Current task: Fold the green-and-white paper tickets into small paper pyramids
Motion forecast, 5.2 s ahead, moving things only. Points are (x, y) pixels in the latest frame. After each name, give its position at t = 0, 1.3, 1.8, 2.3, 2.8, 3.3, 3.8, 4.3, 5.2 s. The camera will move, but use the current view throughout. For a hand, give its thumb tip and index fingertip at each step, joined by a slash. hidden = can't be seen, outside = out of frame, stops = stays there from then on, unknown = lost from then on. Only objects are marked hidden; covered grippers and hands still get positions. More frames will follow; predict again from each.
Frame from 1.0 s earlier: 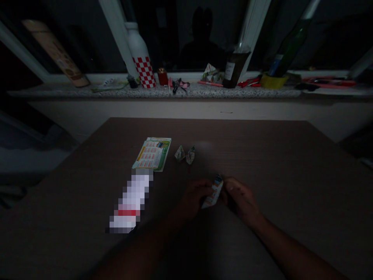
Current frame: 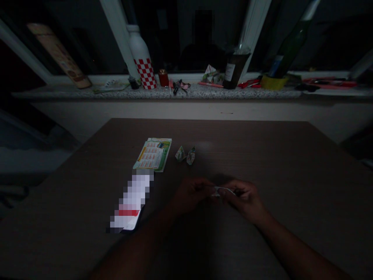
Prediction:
folded green-and-white paper ticket: (220, 191) (213, 188) (215, 189) (216, 190) (218, 179) (214, 175) (211, 178) (209, 177) (202, 164)
left hand: (216, 190)/(217, 193) (216, 186)/(213, 192) (213, 179)/(214, 197) (222, 196)/(223, 181) (217, 187)/(220, 182) (212, 179)/(216, 177) (209, 177)/(211, 182) (206, 175)/(207, 180) (201, 171)/(200, 169)
right hand: (220, 190)/(219, 194) (219, 184)/(219, 190) (218, 186)/(223, 200) (223, 180)/(224, 193) (220, 182)/(219, 187) (214, 180)/(212, 180) (214, 179)/(213, 181) (214, 178)/(219, 181) (204, 168)/(199, 169)

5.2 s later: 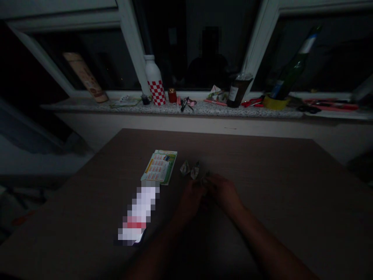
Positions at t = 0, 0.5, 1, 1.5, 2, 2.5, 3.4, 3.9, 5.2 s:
folded green-and-white paper ticket: (206, 180) (201, 169) stops
flat green-and-white paper ticket: (159, 167) (159, 167) (161, 166) (162, 167) (214, 201) (223, 204) (223, 205) stops
left hand: (205, 186)/(204, 184) (164, 181)/(166, 172) (162, 179)/(161, 182) (163, 172)/(160, 176) (218, 200)/(217, 197) (218, 195)/(213, 188) (215, 196)/(215, 198) (216, 199)/(215, 199) (213, 196)/(215, 201)
right hand: (208, 184)/(203, 184) (206, 171)/(202, 166) (211, 174)/(208, 167) (213, 174)/(210, 168) (218, 210)/(218, 183) (224, 202)/(222, 188) (222, 201)/(220, 190) (222, 201)/(221, 190) (221, 201)/(219, 194)

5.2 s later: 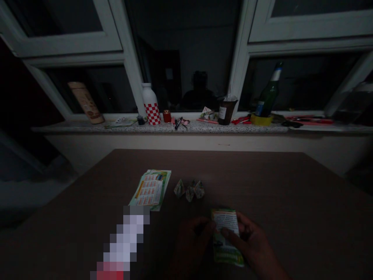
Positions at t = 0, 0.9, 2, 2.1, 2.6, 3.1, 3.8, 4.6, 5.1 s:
left hand: (213, 221)/(216, 229) (213, 221)/(215, 229) (215, 222)/(216, 229) (215, 222)/(216, 230) (216, 224)/(218, 232) (216, 225)/(219, 234) (216, 224)/(219, 234) (213, 222)/(215, 231) (206, 222)/(207, 229)
right hand: (222, 228)/(219, 219) (222, 228)/(219, 219) (226, 226)/(223, 210) (226, 226)/(223, 210) (226, 227)/(224, 210) (226, 226)/(224, 211) (226, 227)/(224, 211) (226, 230)/(226, 211) (228, 225)/(230, 213)

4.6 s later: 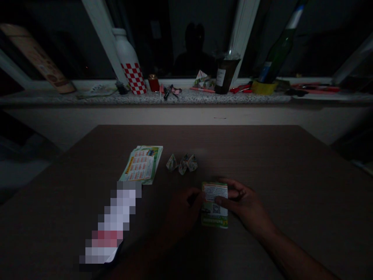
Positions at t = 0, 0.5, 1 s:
flat green-and-white paper ticket: (214, 205) (210, 203) (206, 204)
left hand: (204, 193)/(206, 199) (198, 192)/(198, 198) (196, 192)/(194, 198)
right hand: (216, 199)/(217, 182) (218, 194)/(220, 184) (215, 200)/(214, 191)

